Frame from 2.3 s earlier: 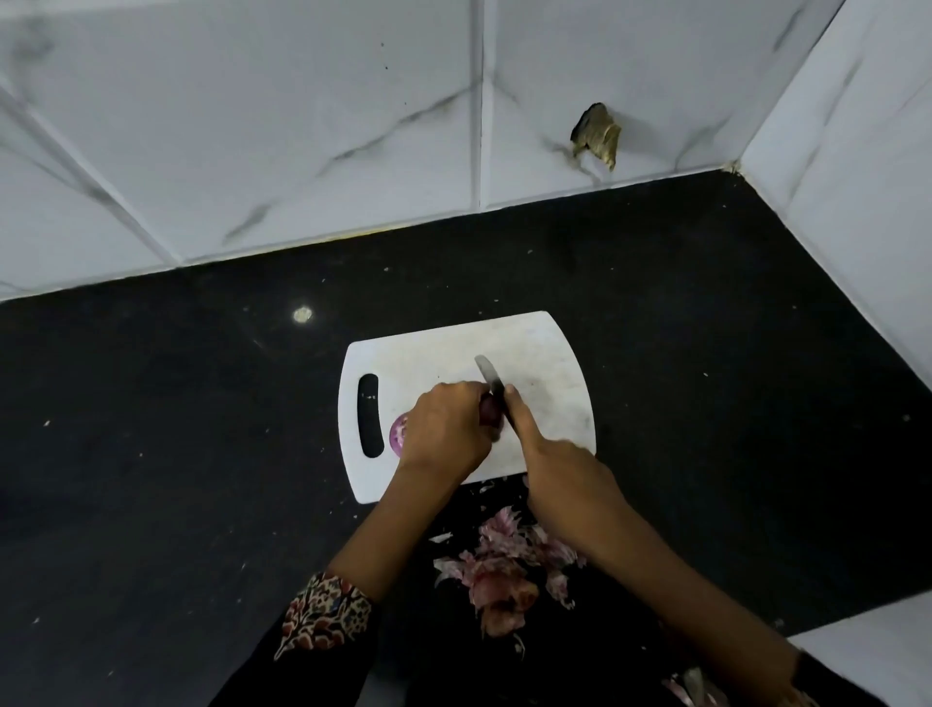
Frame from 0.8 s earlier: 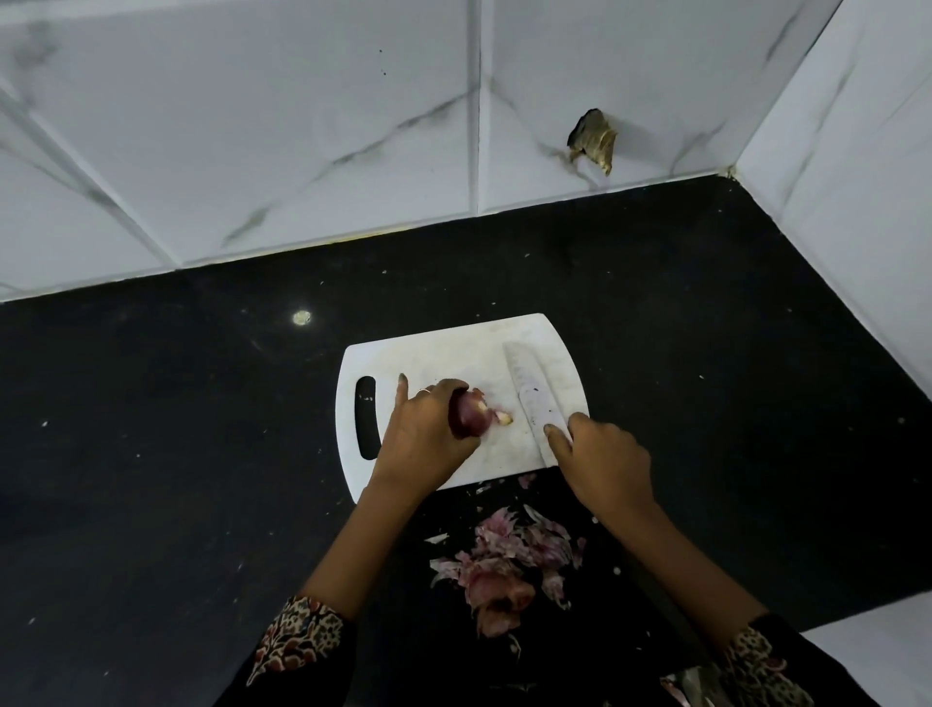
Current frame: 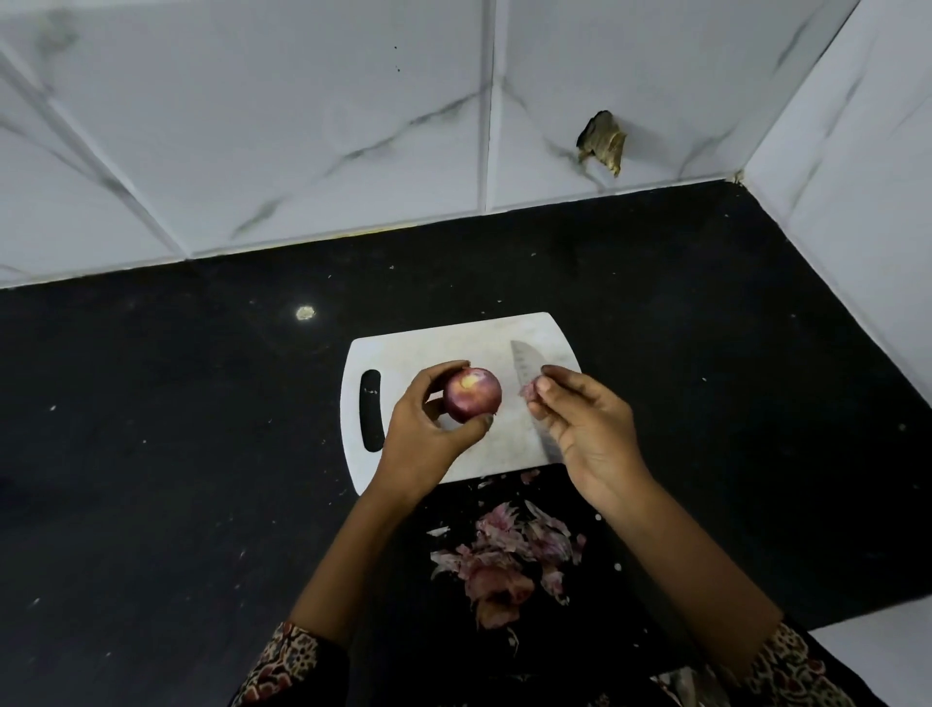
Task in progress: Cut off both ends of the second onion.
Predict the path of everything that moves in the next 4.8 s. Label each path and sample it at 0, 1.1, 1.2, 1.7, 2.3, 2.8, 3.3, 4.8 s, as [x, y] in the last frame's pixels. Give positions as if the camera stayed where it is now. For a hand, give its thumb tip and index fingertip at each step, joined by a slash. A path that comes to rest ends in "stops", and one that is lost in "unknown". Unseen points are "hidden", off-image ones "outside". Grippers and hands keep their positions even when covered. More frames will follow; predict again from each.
red onion with dry reddish skin: [473, 394] [498, 409] [501, 418] [499, 432] [493, 428] [495, 416] stops
kitchen knife with black handle: [540, 408] [540, 408] [540, 408] [551, 416] [566, 430] [545, 423] [528, 410] [520, 401]
left hand: [489, 421]/[471, 367] [519, 413]/[481, 390] [526, 430]/[485, 399] [516, 442]/[494, 396] [510, 437]/[485, 396] [508, 421]/[486, 384] [511, 415]/[492, 383] [511, 410]/[491, 384]
right hand: [535, 383]/[539, 371] [530, 421]/[520, 394] [528, 426]/[515, 406] [553, 442]/[570, 413] [563, 467]/[577, 445] [554, 444]/[548, 376] [551, 447]/[540, 366] [540, 444]/[528, 366]

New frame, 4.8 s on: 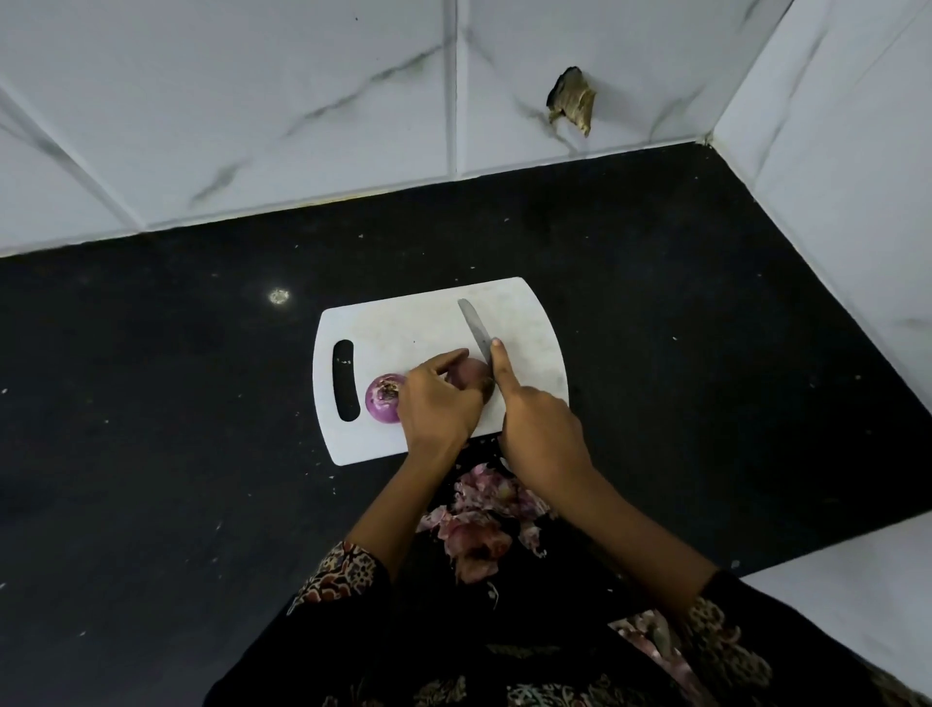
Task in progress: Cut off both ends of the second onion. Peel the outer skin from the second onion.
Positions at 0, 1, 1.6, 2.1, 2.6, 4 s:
red onion with dry reddish skin: [469, 379] [473, 380] [463, 382] [447, 368] [442, 372] [427, 405]
kitchen knife with black handle: [491, 357] [494, 364] [502, 383] [548, 376] [528, 357] [526, 359]
left hand: [485, 372]/[465, 348] [489, 372]/[466, 345] [474, 378]/[454, 349] [429, 354]/[445, 344] [422, 355]/[447, 342] [432, 371]/[431, 363]
right hand: [515, 405]/[501, 327] [515, 414]/[512, 341] [524, 443]/[516, 359] [552, 389]/[561, 340] [539, 351]/[545, 347] [462, 394]/[456, 400]

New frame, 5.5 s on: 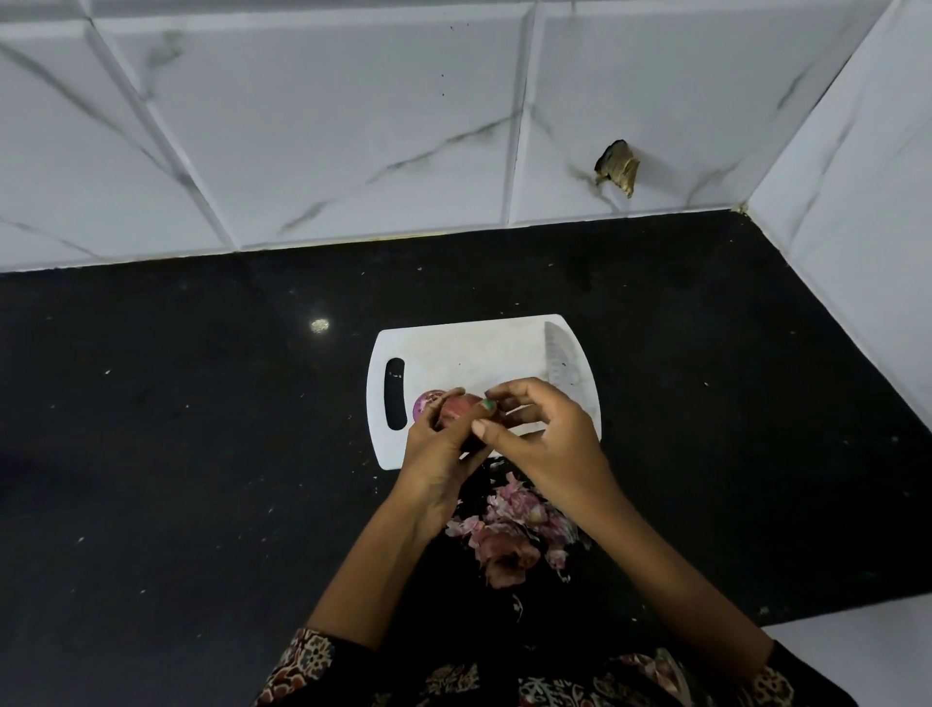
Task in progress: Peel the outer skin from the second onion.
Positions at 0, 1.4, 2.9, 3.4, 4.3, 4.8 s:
red onion with dry reddish skin: [465, 415] [479, 415] [491, 420] [476, 416] [490, 435] [493, 440]
left hand: [487, 404]/[474, 390] [473, 383]/[491, 384] [487, 392]/[502, 386] [456, 385]/[489, 392] [483, 389]/[513, 415] [484, 394]/[517, 425]
right hand: [476, 421]/[486, 396] [483, 413]/[488, 397] [487, 427]/[494, 401] [551, 419]/[540, 413] [507, 432]/[494, 403] [510, 437]/[496, 414]

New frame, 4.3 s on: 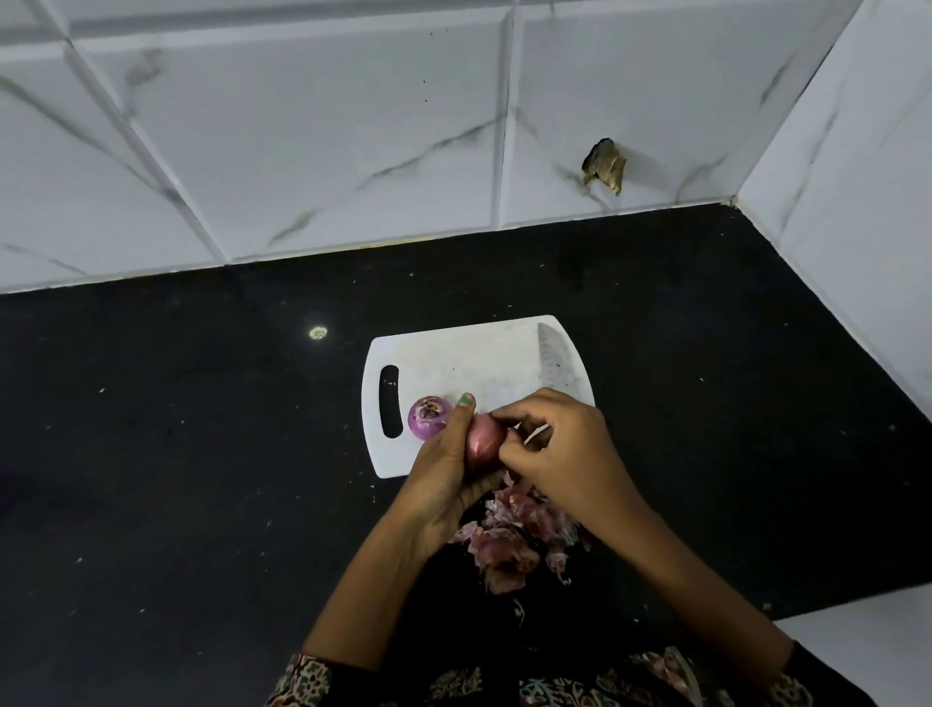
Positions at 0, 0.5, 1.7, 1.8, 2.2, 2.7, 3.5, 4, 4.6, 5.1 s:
red onion with dry reddish skin: [484, 440] [488, 446] [493, 425] [493, 423] [487, 415] [493, 420] [477, 417] [474, 414] [491, 416] [490, 410]
large curved piece of onion skin: hidden [520, 433] [534, 474] stops
left hand: [475, 394]/[507, 419] [476, 400]/[511, 429] [470, 405]/[513, 429] [480, 397]/[511, 419] [487, 378]/[502, 400] [487, 400]/[503, 402] [459, 399]/[504, 424] [464, 395]/[509, 425] [488, 413]/[525, 426] [498, 394]/[505, 401]
right hand: [500, 437]/[486, 408] [503, 442]/[489, 420] [496, 432]/[501, 401] [494, 432]/[504, 401] [489, 429]/[492, 418] [508, 412]/[502, 415] [535, 409]/[528, 411] [515, 424]/[512, 421] [514, 417]/[512, 399] [500, 410]/[508, 432]

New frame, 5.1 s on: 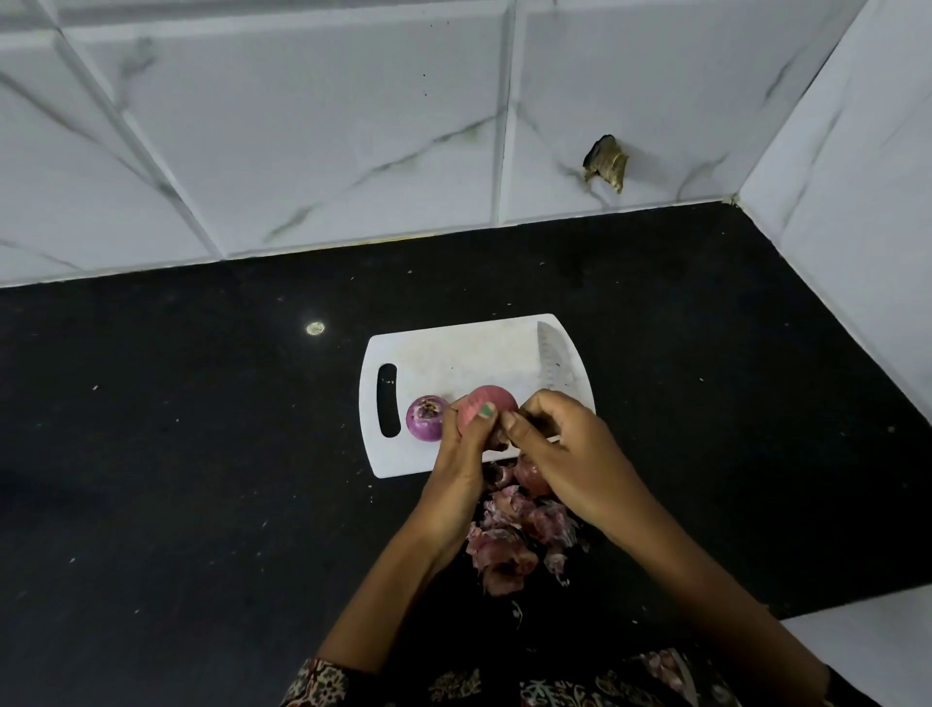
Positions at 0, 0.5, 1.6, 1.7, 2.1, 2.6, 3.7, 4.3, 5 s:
red onion with dry reddish skin: [489, 411] [484, 412] [517, 405] [516, 400] [504, 397] [505, 397] [504, 402] [493, 392] [474, 382]
kitchen knife with black handle: [558, 375] [558, 375] [577, 379] [572, 374] [546, 385] [541, 387] [533, 406] [565, 399] [559, 374]
left hand: [498, 396]/[505, 401] [488, 404]/[492, 402] [531, 409]/[514, 366] [532, 398]/[505, 358] [516, 396]/[505, 396] [523, 389]/[504, 378] [522, 394]/[493, 377] [478, 377]/[479, 367] [454, 365]/[466, 357]
right hand: [500, 411]/[507, 433] [520, 411]/[528, 421] [576, 426]/[571, 416] [570, 412]/[572, 414] [556, 424]/[561, 422] [546, 425]/[549, 417] [535, 462]/[539, 451] [588, 425]/[601, 443] [544, 400]/[543, 387]

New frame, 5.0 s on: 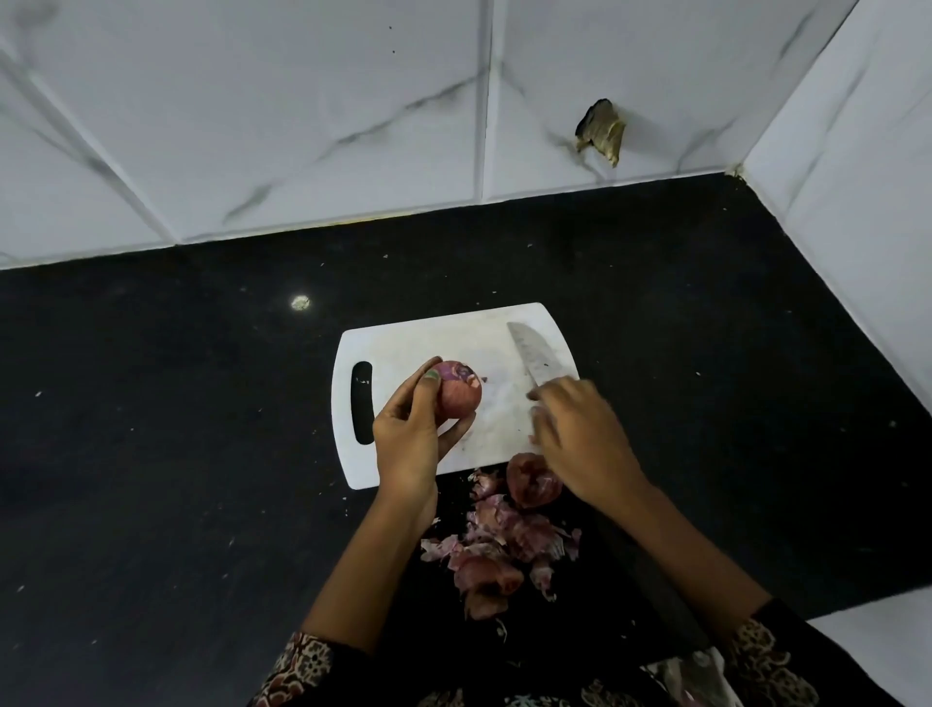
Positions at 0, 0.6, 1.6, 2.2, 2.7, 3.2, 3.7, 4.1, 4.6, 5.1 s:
red onion with dry reddish skin: [454, 389] [478, 405] [480, 451] [481, 482] [476, 474] [474, 467] [471, 460] [479, 459] [481, 475] [481, 484]
large curved piece of onion skin: [533, 480] [517, 507] [517, 507] hidden hidden hidden hidden hidden hidden hidden
left hand: [431, 372]/[445, 361] [464, 396]/[479, 367] [463, 439]/[495, 406] [470, 474]/[504, 435] [464, 465]/[497, 429] [458, 440]/[489, 418] [472, 444]/[496, 420] [484, 444]/[501, 418] [460, 421]/[502, 442] [437, 419]/[488, 433]
right hand: [531, 404]/[530, 388] [480, 407]/[502, 407] [476, 458]/[489, 429] [484, 501]/[489, 476] [482, 502]/[488, 475] [482, 480]/[488, 452] [485, 459]/[483, 446] [499, 439]/[495, 442] [539, 433]/[515, 441] [484, 486]/[486, 466]

